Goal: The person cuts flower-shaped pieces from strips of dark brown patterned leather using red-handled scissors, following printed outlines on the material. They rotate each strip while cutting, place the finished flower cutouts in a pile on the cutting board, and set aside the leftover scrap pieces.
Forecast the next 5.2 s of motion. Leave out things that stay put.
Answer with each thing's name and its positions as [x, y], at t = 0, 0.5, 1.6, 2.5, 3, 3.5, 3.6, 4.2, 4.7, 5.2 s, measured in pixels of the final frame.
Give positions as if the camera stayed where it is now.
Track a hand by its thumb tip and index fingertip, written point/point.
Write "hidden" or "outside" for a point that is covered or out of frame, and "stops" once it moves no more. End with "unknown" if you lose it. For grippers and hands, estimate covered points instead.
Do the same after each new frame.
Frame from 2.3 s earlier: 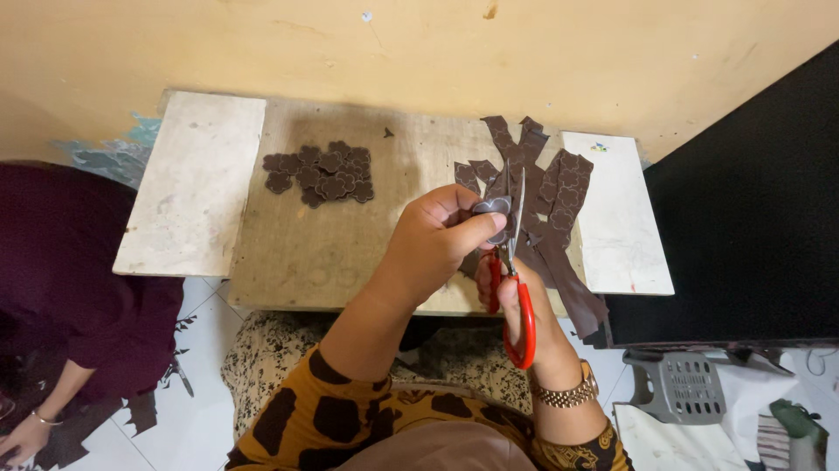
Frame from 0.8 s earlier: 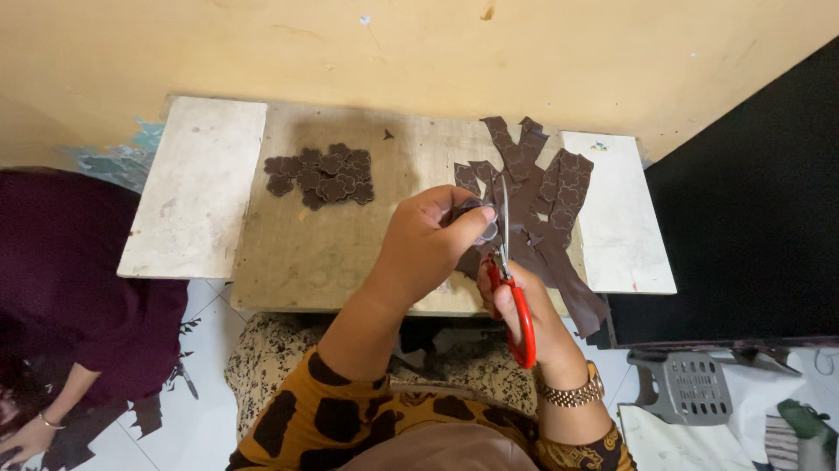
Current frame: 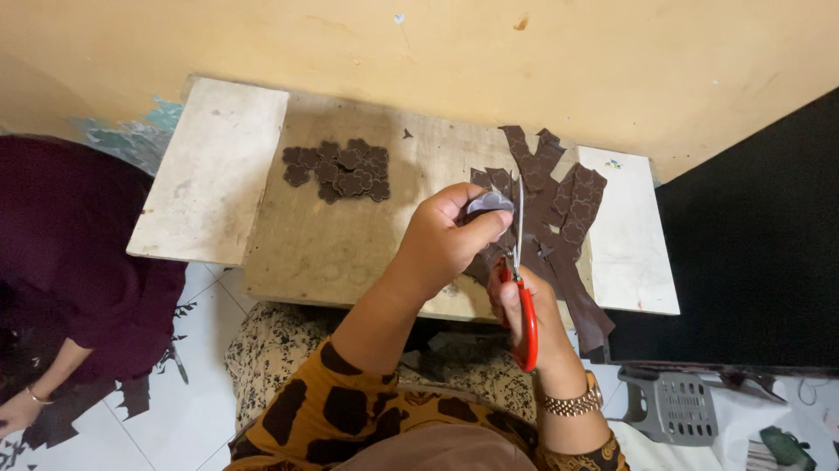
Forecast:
red-handled scissors: [514, 275] [512, 275] [501, 264] [511, 271] stops
small brown leather flower piece: [490, 208] [488, 207] [485, 190] [494, 197] [491, 199] [490, 205] [489, 204] [483, 205] [486, 207] [492, 212]
left hand: [503, 216]/[502, 212] [500, 217]/[499, 220] [487, 200]/[487, 206] [499, 204]/[498, 213] [496, 207]/[496, 216] [494, 219]/[490, 226] [494, 217]/[490, 225] [491, 215]/[487, 224] [491, 218]/[488, 223] [494, 219]/[494, 208]
right hand: [507, 287]/[496, 299] [509, 284]/[490, 297] [496, 282]/[472, 281] [511, 285]/[483, 288] [515, 288]/[489, 298] [513, 297]/[484, 297] [516, 296]/[486, 295] [509, 291]/[491, 299] [509, 290]/[489, 294] [517, 294]/[482, 300]

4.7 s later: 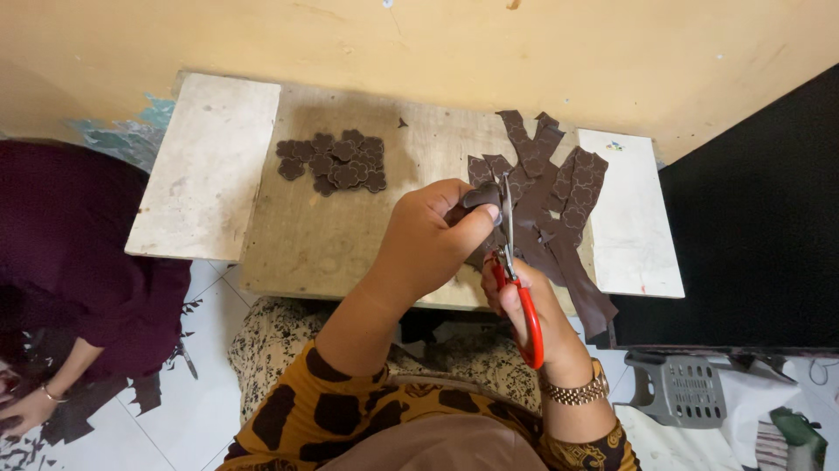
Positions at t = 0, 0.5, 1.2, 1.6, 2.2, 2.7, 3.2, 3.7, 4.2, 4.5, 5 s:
small brown leather flower piece: [484, 203] [490, 208] [502, 221] [500, 217] [481, 204] [480, 204] [469, 193] [473, 199] [480, 200] [480, 198] [485, 190]
left hand: [489, 214]/[486, 220] [492, 215]/[492, 204] [505, 219]/[501, 214] [505, 218]/[498, 214] [482, 203]/[486, 198] [492, 212]/[492, 202] [476, 206]/[477, 192] [479, 216]/[478, 189] [486, 220]/[488, 182] [486, 216]/[487, 182] [492, 209]/[493, 177]
right hand: [509, 287]/[490, 291] [516, 292]/[482, 297] [522, 281]/[480, 265] [518, 279]/[487, 284] [512, 279]/[489, 289] [504, 279]/[485, 293] [497, 281]/[481, 294] [499, 290]/[479, 296] [503, 289]/[480, 291] [502, 283]/[475, 286] [514, 285]/[482, 289]

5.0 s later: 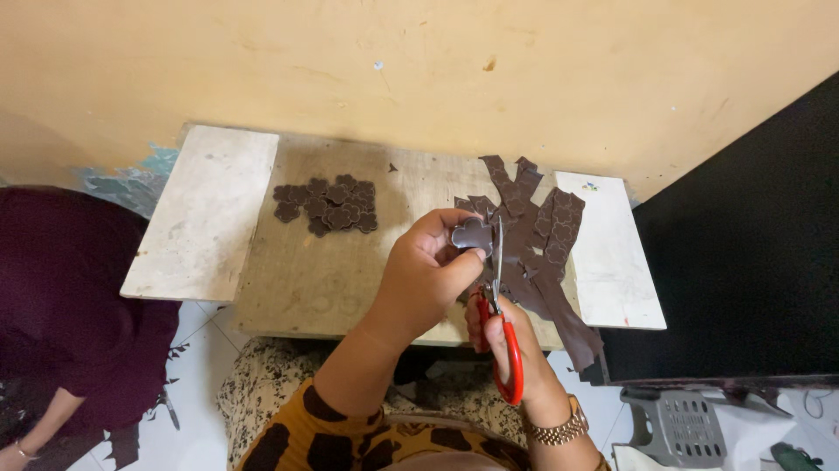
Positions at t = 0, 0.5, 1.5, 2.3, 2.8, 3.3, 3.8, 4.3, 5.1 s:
red-handled scissors: [494, 306] [494, 313] [491, 314] [500, 313] [499, 310] [496, 307] [482, 297] [467, 302] [471, 315]
small brown leather flower piece: [472, 237] [468, 241] [463, 252] [477, 262] [481, 261] [478, 257] [447, 262] hidden hidden
pile of brown leather flower cutouts: [330, 205] [330, 205] [330, 205] [330, 205] [330, 205] [330, 205] [330, 205] [317, 205] [317, 216]
left hand: [478, 254]/[478, 225] [473, 258]/[467, 234] [464, 254]/[468, 250] [478, 269]/[482, 270] [486, 266]/[484, 273] [483, 261]/[480, 265] [463, 265]/[461, 263] [351, 217]/[292, 189] [351, 239]/[305, 202]
right hand: [499, 321]/[472, 325] [494, 330]/[477, 338] [488, 329]/[479, 337] [502, 330]/[471, 334] [498, 320]/[473, 328] [489, 313]/[477, 333] [475, 301]/[463, 316] [464, 305]/[450, 325] [459, 323]/[453, 343]

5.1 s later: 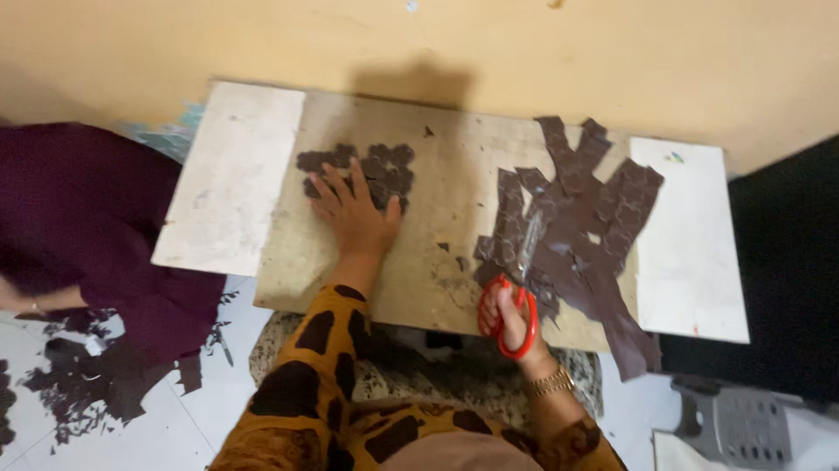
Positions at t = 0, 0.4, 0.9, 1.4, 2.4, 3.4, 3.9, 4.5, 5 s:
red-handled scissors: [519, 283] [522, 280] [577, 288] [560, 286] [634, 152] [535, 244] [532, 241] [512, 224] [516, 224]
brown leather strip with flower outlines: [507, 220] [507, 220] [469, 234] [484, 216] [508, 112] [415, 148] [407, 165] [367, 153] [360, 156]
left hand: [397, 197]/[352, 157] [460, 297]/[427, 227] [510, 252]/[482, 221] [498, 214]/[488, 211] [525, 148]/[546, 145] [526, 175]/[533, 179] [524, 183]/[526, 197] [493, 163]/[501, 164] [491, 167]/[501, 168]
right hand: [506, 290]/[498, 309] [519, 282]/[499, 300] [575, 287]/[547, 302] [531, 280]/[525, 299] [549, 168]/[579, 177] [511, 260]/[492, 237] [521, 252]/[497, 238] [506, 239]/[476, 214] [510, 232]/[488, 251]

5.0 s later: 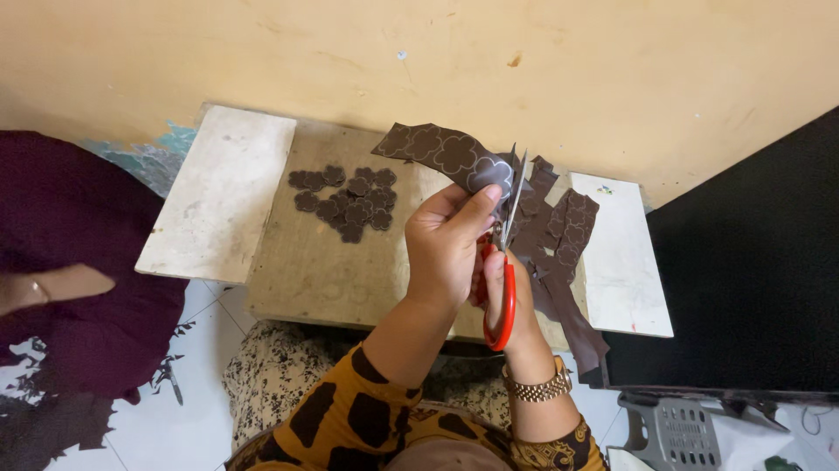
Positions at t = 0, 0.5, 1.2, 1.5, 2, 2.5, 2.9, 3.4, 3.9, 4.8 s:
red-handled scissors: [502, 247] [507, 253] [502, 256] [496, 261] [482, 265] [478, 272] [479, 277] [482, 274] [494, 279] [499, 266]
brown leather strip with flower outlines: [448, 150] [454, 153] [451, 142] [441, 139] [435, 123] [433, 139] [434, 140] [443, 139] [438, 167] [435, 193]
left hand: [489, 192]/[495, 194] [493, 198]/[493, 201] [483, 194]/[483, 187] [471, 203]/[474, 189] [462, 207]/[464, 163] [455, 219]/[458, 176] [451, 218]/[456, 178] [464, 213]/[468, 185] [473, 223]/[477, 204] [489, 220]/[484, 216]
right hand: [500, 254]/[476, 274] [503, 259]/[474, 264] [494, 264]/[478, 281] [488, 273]/[479, 291] [475, 277]/[468, 291] [475, 285]/[459, 295] [472, 291]/[465, 305] [483, 289]/[461, 301] [497, 302]/[455, 286] [491, 283]/[468, 291]

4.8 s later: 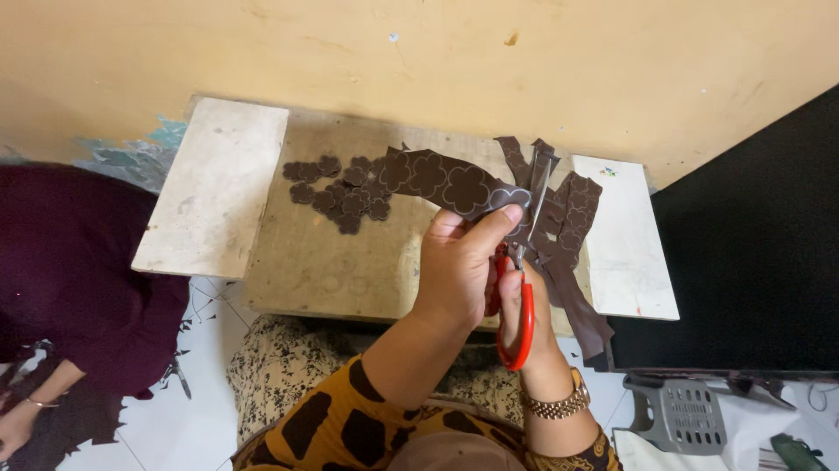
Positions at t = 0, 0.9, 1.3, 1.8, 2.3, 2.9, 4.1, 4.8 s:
red-handled scissors: [519, 258] [512, 263] [503, 265] [498, 263] [505, 264] [506, 269] [500, 275] [502, 275]
brown leather strip with flower outlines: [454, 184] [442, 151] [436, 160] [452, 130] [464, 133] [468, 128] [501, 151] [510, 156]
left hand: [510, 210]/[505, 207] [489, 213]/[489, 198] [471, 205]/[474, 199] [469, 199]/[476, 168] [475, 206]/[487, 169] [473, 210]/[483, 162] [476, 196]/[479, 158] [478, 203]/[479, 158]
right hand: [513, 275]/[487, 283] [513, 280]/[489, 290] [498, 274]/[486, 295] [499, 275]/[474, 290] [507, 282]/[476, 282] [501, 281]/[486, 292] [493, 286]/[477, 297] [497, 289]/[479, 297]

